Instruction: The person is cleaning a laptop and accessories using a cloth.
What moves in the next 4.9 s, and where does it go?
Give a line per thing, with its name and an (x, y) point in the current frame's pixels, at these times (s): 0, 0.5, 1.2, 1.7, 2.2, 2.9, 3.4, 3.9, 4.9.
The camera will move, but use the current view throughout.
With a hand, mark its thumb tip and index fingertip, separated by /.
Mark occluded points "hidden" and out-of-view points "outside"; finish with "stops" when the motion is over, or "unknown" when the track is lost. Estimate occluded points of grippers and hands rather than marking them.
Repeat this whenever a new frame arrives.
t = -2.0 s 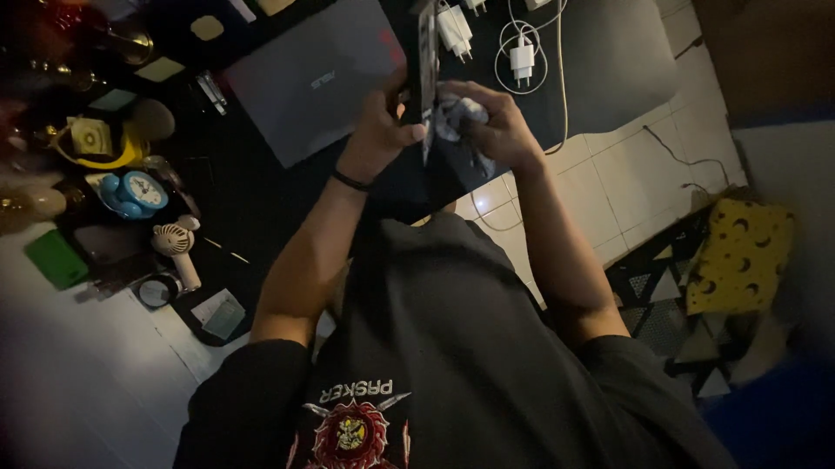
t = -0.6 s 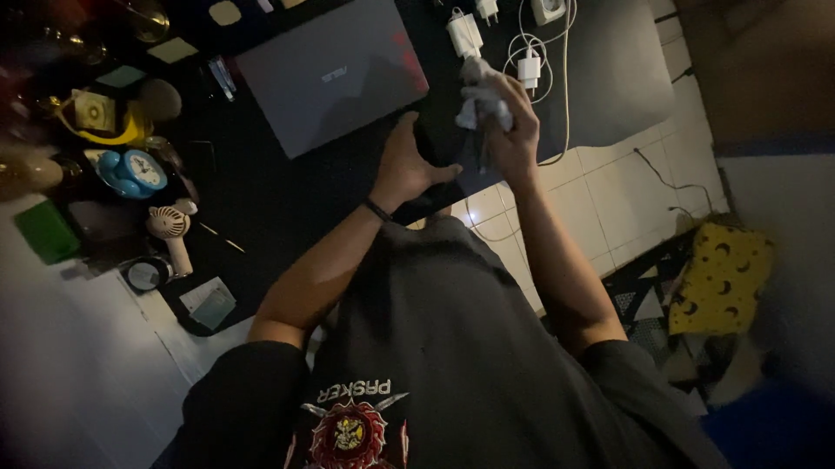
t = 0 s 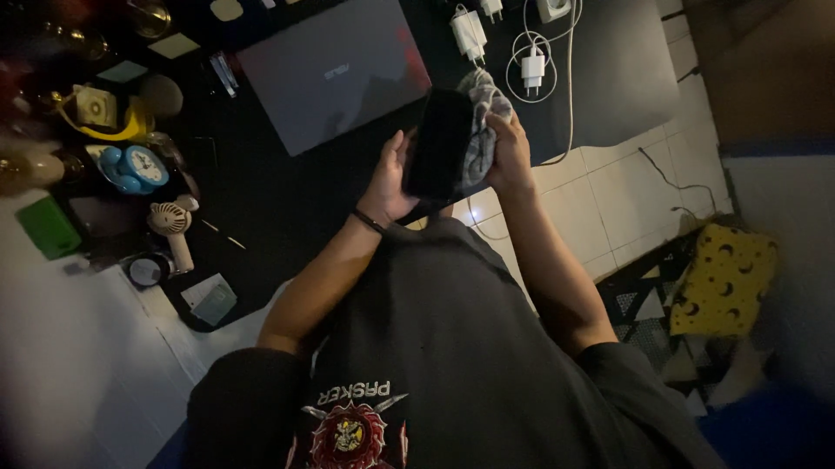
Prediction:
black smartphone: (438, 143) (422, 129) (422, 131) (424, 134) (425, 133) (403, 119) (366, 120) (345, 132) (248, 185)
grey-white checked cloth: (483, 124) (468, 130) (482, 99) (450, 160) (451, 161) (488, 125) (468, 133) (480, 134) (455, 141)
left hand: (399, 130)/(433, 127) (402, 134)/(423, 116) (429, 166)/(401, 120) (413, 151)/(403, 117) (410, 154)/(408, 119) (414, 151)/(389, 115) (335, 131)/(372, 112) (320, 144)/(333, 130) (241, 190)/(247, 186)
right hand: (490, 115)/(483, 96) (480, 125)/(476, 97) (476, 116)/(479, 86) (429, 181)/(415, 161) (434, 178)/(416, 164) (483, 132)/(480, 114) (467, 142)/(469, 117) (417, 136)/(422, 110) (246, 194)/(254, 175)

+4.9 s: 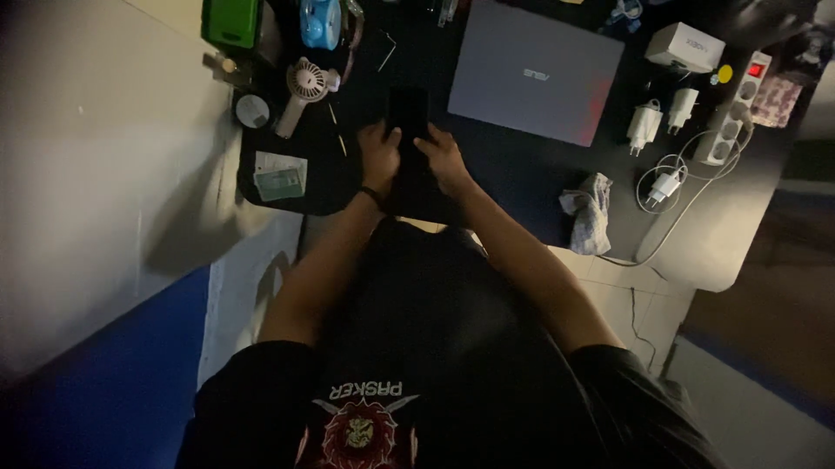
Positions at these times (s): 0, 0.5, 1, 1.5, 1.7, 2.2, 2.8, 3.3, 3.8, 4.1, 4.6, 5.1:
black smartphone: (408, 128) (406, 110) stops
grey-white checked cloth: (588, 215) (588, 215) (588, 215) (507, 158) (451, 150) (591, 175) (642, 232) (589, 171) (581, 189) (643, 228) (723, 219) (704, 231)
left hand: (396, 127)/(396, 125) (409, 123)/(385, 106) (426, 146)/(377, 101) (415, 143)/(375, 108) (417, 144)/(377, 111) (421, 141)/(381, 109) (422, 144)/(385, 115) (420, 143)/(381, 116) (419, 145)/(380, 116) (423, 145)/(389, 120) (576, 178)/(568, 177) (602, 197)/(619, 177)
right hand: (416, 139)/(422, 124) (412, 129)/(411, 130) (545, 149)/(566, 132) (497, 170)/(502, 142) (430, 171)/(424, 147) (582, 167)/(576, 171) (624, 226)/(649, 215) (574, 184)/(579, 163) (585, 203)/(597, 188) (626, 239)/(651, 221) (720, 225)/(739, 215) (668, 163)/(692, 170)

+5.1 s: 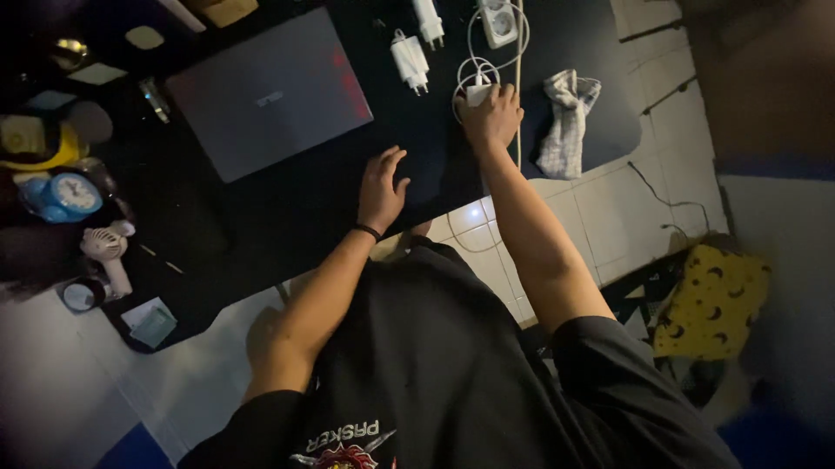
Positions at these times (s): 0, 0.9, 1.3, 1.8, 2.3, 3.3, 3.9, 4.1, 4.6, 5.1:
white charger with cable: (479, 95) (393, 168) (346, 163) (347, 174) (351, 177) (371, 191) (411, 104) (364, 113) (338, 128) (323, 100)
left hand: (406, 178)/(403, 152) (344, 192)/(319, 131) (291, 180)/(291, 163) (243, 174)/(258, 170) (278, 195)/(274, 176) (255, 158)/(263, 162) (281, 204)/(284, 198) (297, 204)/(297, 200) (272, 209)/(272, 167) (178, 151)/(225, 134)
right hand: (460, 95)/(490, 82) (382, 188)/(390, 151) (331, 192)/(332, 157) (344, 190)/(347, 163) (338, 198)/(328, 154) (368, 216)/(348, 189) (382, 134)/(392, 103) (347, 142)/(356, 101) (312, 183)/(305, 119) (301, 144)/(304, 78)

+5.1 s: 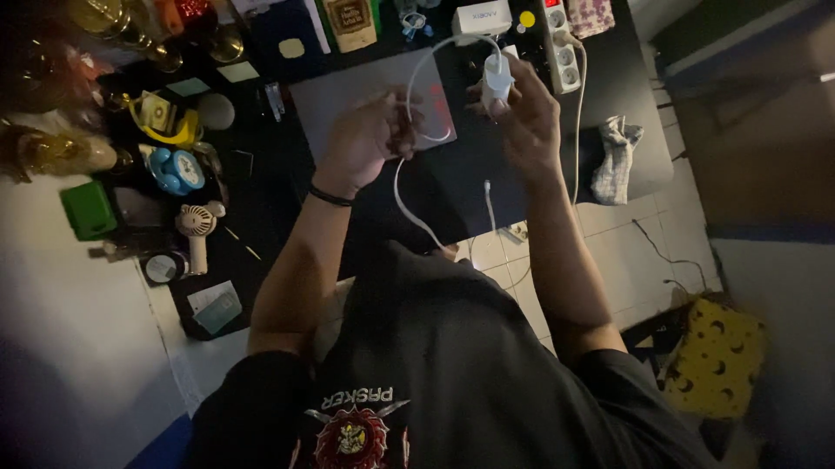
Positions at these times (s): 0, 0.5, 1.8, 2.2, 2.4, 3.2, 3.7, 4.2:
white charger with cable: (496, 79) (444, 108) (409, 199) (383, 169) (378, 181) (355, 208) (337, 162) (359, 151)
left hand: (390, 99)/(415, 98) (440, 135)/(435, 69) (420, 201)/(428, 199) (395, 165)/(397, 172) (389, 165)/(392, 173) (313, 185)/(329, 187) (329, 141)/(348, 132) (380, 159)/(383, 162)
right hand: (487, 101)/(499, 55) (470, 122)/(436, 101) (459, 100)/(468, 91) (468, 98)/(479, 87) (455, 130)/(455, 114) (457, 97)/(454, 93) (430, 135)/(422, 133) (423, 140)/(414, 138)

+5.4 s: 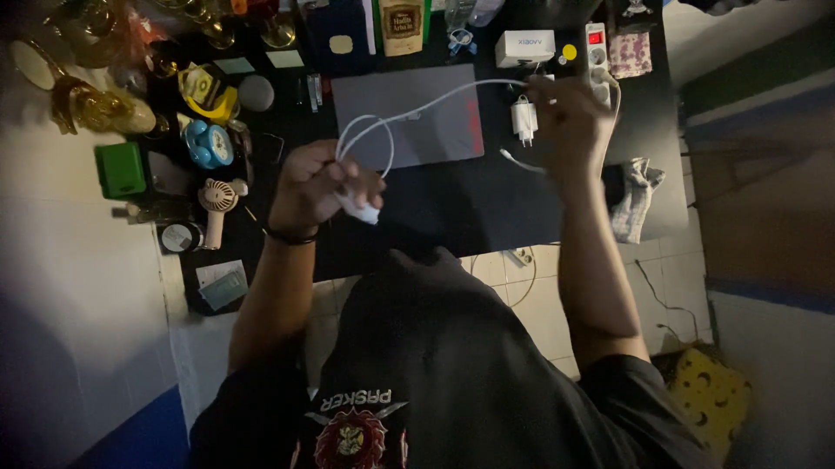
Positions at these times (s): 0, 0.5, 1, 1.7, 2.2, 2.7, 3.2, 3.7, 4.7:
white charger with cable: (361, 206) (383, 175) (301, 151) (397, 162) (393, 168) (394, 171) (394, 190) (398, 200) (376, 177)
left hand: (338, 168)/(355, 176) (373, 154)/(388, 151) (237, 126)/(245, 111) (403, 155)/(409, 158) (393, 149)/(404, 159) (402, 159)/(408, 165) (390, 146)/(403, 151) (395, 156)/(403, 164) (348, 132)/(361, 130)
right hand: (541, 93)/(532, 89) (435, 157)/(428, 138) (462, 173)/(452, 168) (436, 157)/(434, 160) (454, 140)/(450, 133) (506, 104)/(500, 99) (495, 126)/(487, 114) (433, 144)/(414, 120) (433, 145)/(426, 129)

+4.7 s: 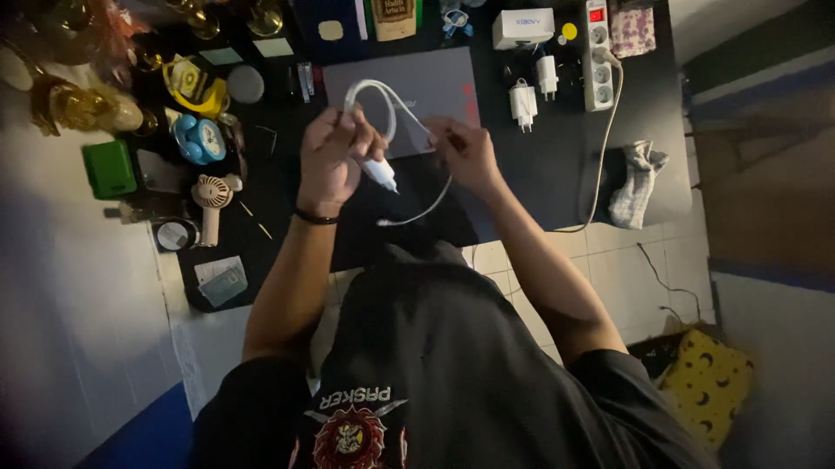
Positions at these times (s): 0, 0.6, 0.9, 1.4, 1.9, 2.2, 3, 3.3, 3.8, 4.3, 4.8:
white charger with cable: (378, 171) (379, 158) (386, 153) (392, 176) (385, 193) (378, 187) (385, 160) (389, 161) (402, 160) (410, 173) (400, 200)
left hand: (349, 125)/(363, 122) (366, 118)/(381, 123) (390, 134)/(400, 141) (394, 151)/(407, 158) (375, 146)/(388, 153) (349, 135)/(365, 140) (372, 132)/(386, 131) (377, 134)/(391, 134) (397, 149)/(408, 147) (413, 157)/(422, 162) (416, 167)/(423, 176)
right hand: (435, 136)/(428, 120) (445, 158)/(433, 142) (433, 168)/(413, 158) (438, 149)/(444, 148) (502, 93)/(507, 90) (493, 119)/(491, 110) (424, 170)/(423, 148) (444, 157)/(433, 153) (434, 148)/(435, 146) (428, 151)/(440, 138) (447, 135)/(440, 137)

